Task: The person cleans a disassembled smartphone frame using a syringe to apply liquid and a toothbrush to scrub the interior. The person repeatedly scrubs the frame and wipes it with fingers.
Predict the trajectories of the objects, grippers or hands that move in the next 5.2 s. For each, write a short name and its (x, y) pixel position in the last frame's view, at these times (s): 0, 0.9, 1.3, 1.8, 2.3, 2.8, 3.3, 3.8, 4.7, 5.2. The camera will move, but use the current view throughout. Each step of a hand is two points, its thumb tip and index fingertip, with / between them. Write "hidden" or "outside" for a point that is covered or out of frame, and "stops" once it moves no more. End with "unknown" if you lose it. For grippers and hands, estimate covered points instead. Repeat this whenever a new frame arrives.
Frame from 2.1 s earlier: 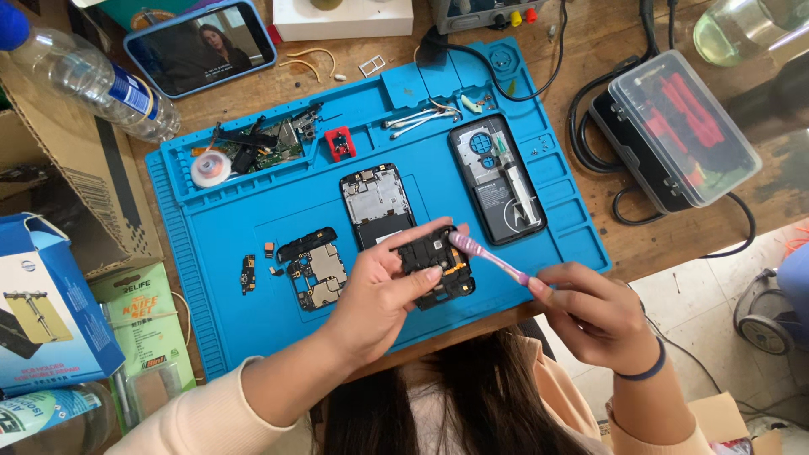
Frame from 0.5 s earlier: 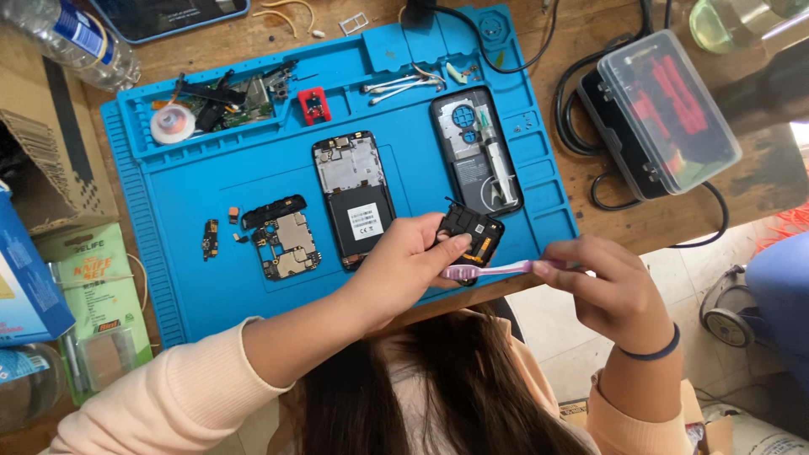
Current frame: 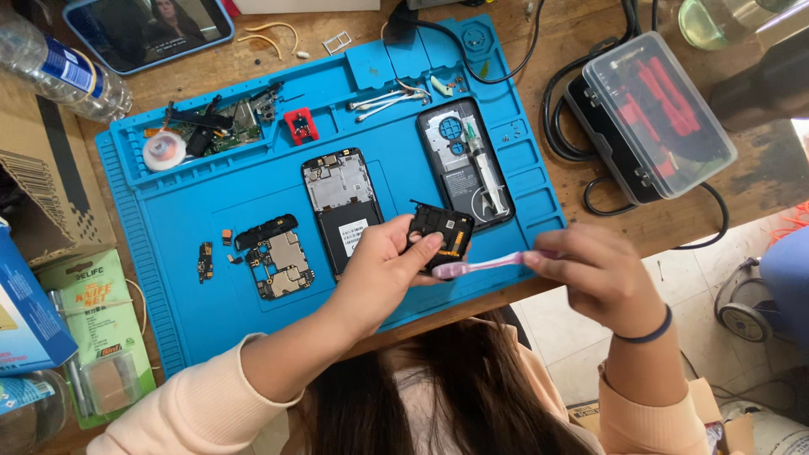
black phone frame piece with orange flex cable: (440, 238) (437, 241) (435, 243) (423, 237) (441, 245) (443, 249) (438, 243) (443, 251) (447, 258) (447, 261)
purple, white and green toothbrush: (528, 258) (521, 262) (542, 257) (519, 268) (541, 264) (515, 278) (529, 251) (558, 267) (549, 265) (560, 264)
left hand: (438, 237)/(433, 250) (439, 243)/(437, 253) (435, 243)/(420, 255) (422, 236)/(416, 243) (432, 238)/(460, 232) (436, 240)/(464, 236) (425, 235)/(451, 230) (436, 243)/(457, 235) (442, 249)/(459, 245) (438, 254)/(452, 254)
right hand: (563, 257)/(523, 257) (552, 263)/(523, 265) (580, 250)/(542, 260) (541, 275)/(519, 275) (573, 264)/(542, 267) (535, 283)/(512, 283) (568, 255)/(527, 252) (613, 264)/(558, 267) (583, 260)/(553, 270) (592, 258)/(557, 269)

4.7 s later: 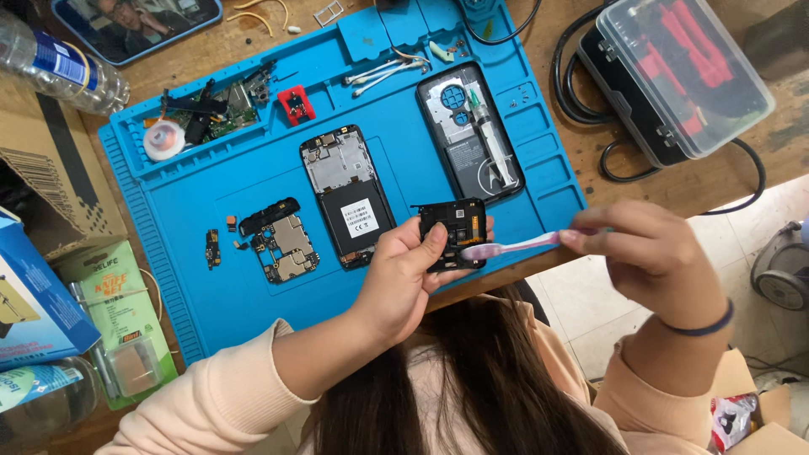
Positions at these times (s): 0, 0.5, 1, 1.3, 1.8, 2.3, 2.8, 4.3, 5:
purple, white and green toothbrush: (561, 238) (572, 236) (578, 239) (580, 236) (541, 248) (549, 244) (582, 243) (562, 228) (565, 230)
left hand: (446, 225)/(465, 221) (443, 231)/(457, 231) (450, 233)/(469, 226) (450, 234)/(472, 227) (448, 229)/(472, 222) (448, 227)/(473, 222) (450, 234)/(472, 228) (467, 246)/(457, 216) (449, 230)/(455, 223)
right hand: (599, 230)/(566, 243) (608, 227)/(570, 242) (612, 237)/(574, 244) (627, 227)/(579, 242) (573, 245)/(535, 253) (581, 244)/(548, 247) (635, 234)/(582, 246) (556, 237)/(558, 194) (546, 229)/(567, 223)

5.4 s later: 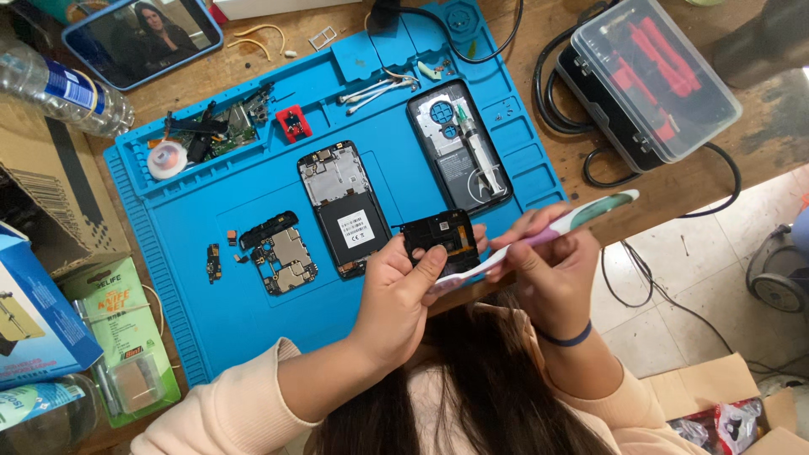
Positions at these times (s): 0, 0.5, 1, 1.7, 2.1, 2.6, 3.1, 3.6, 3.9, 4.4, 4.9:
purple, white and green toothbrush: (537, 239) (556, 225) (532, 230) (535, 232) (500, 244) (522, 230) (547, 220) (532, 228) (592, 218) (597, 215) (515, 204)
left hand: (446, 246)/(458, 234) (441, 242)/(451, 232) (436, 243)/(437, 247) (430, 244)/(431, 258) (430, 238)/(436, 248) (427, 243)/(434, 248) (429, 246)/(440, 239) (435, 247)/(445, 234) (431, 239)/(442, 225) (439, 243)/(455, 232) (439, 241)/(447, 231)
right hand: (512, 240)/(533, 230) (543, 221)/(559, 216) (527, 225)/(541, 218) (546, 220)/(558, 215) (512, 230)/(528, 224) (534, 214)/(547, 209) (549, 209)/(562, 204) (519, 223)/(536, 218) (603, 197)/(607, 204) (597, 201)/(615, 200) (530, 205)/(508, 191)

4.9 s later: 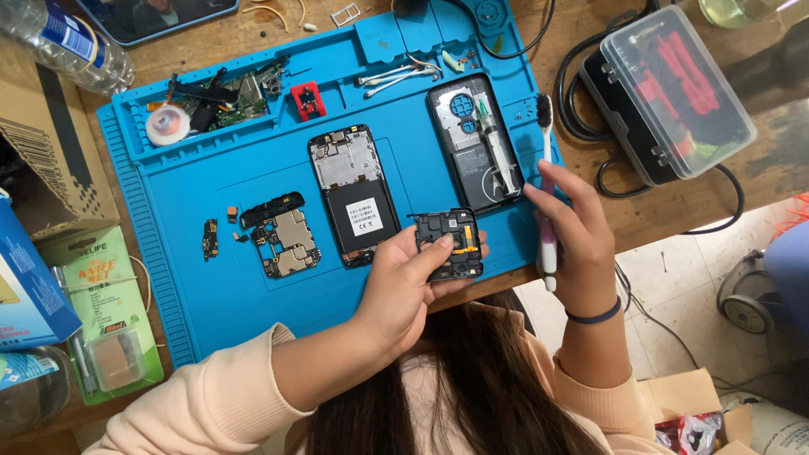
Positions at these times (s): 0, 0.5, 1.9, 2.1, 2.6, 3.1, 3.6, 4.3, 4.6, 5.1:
purple, white and green toothbrush: (546, 202) (503, 188) stops
left hand: (453, 234)/(459, 226) (442, 245)/(449, 238) (461, 245)/(468, 263) (463, 245)/(470, 263) (461, 251)/(474, 251) (458, 248)/(466, 251) stops
right hand: (547, 206)/(528, 190) (568, 218)/(566, 204) (472, 274)/(492, 234) (471, 273)/(492, 234) (468, 276)/(492, 237) (471, 274)/(494, 234) (472, 272)/(493, 232) (468, 274)/(489, 236) stops

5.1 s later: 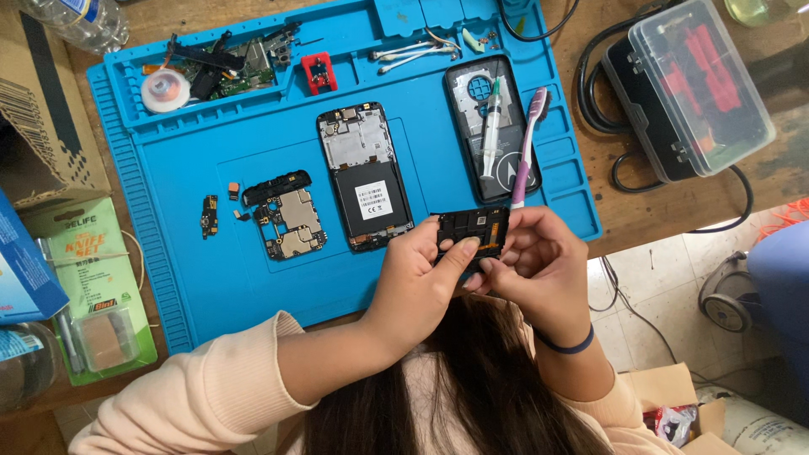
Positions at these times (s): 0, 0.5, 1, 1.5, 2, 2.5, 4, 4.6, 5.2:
black phone frame piece with orange flex cable: (471, 239) (472, 236) (485, 235) (503, 269) (495, 259) (490, 263) (484, 286) stops
left hand: (467, 240)/(476, 240) (475, 234)/(481, 236) (485, 235)/(481, 201) (502, 277)/(504, 243) (494, 265)/(499, 248) (494, 269)/(506, 238) (489, 277)/(503, 248) stops
right hand: (484, 262)/(500, 226) (489, 261)/(504, 224) (521, 243)/(531, 232) (518, 238)/(526, 227) (537, 257)/(532, 236) (517, 264)/(507, 250) (516, 274)/(505, 276) stops

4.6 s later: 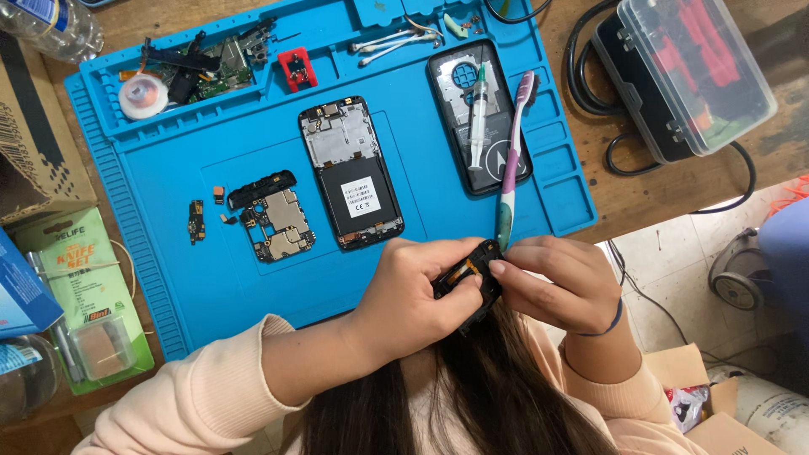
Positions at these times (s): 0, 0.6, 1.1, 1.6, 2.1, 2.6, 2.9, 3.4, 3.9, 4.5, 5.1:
left hand: (478, 276)/(492, 241) (476, 278)/(492, 242) (475, 279)/(492, 240) (476, 276)/(494, 237) (471, 276)/(489, 238) (470, 273)/(487, 236) (471, 274)/(488, 237) (472, 268)/(489, 241) (471, 270)/(485, 252) (466, 270)/(479, 259) (465, 272)/(478, 261)
right hand: (502, 272)/(493, 270) (502, 270)/(490, 273) (503, 267)/(490, 272) (503, 266)/(489, 270) (503, 263)/(490, 264) (500, 259)/(489, 264) (502, 257)/(490, 260) (504, 257)/(483, 259) (499, 256)/(481, 255) stops

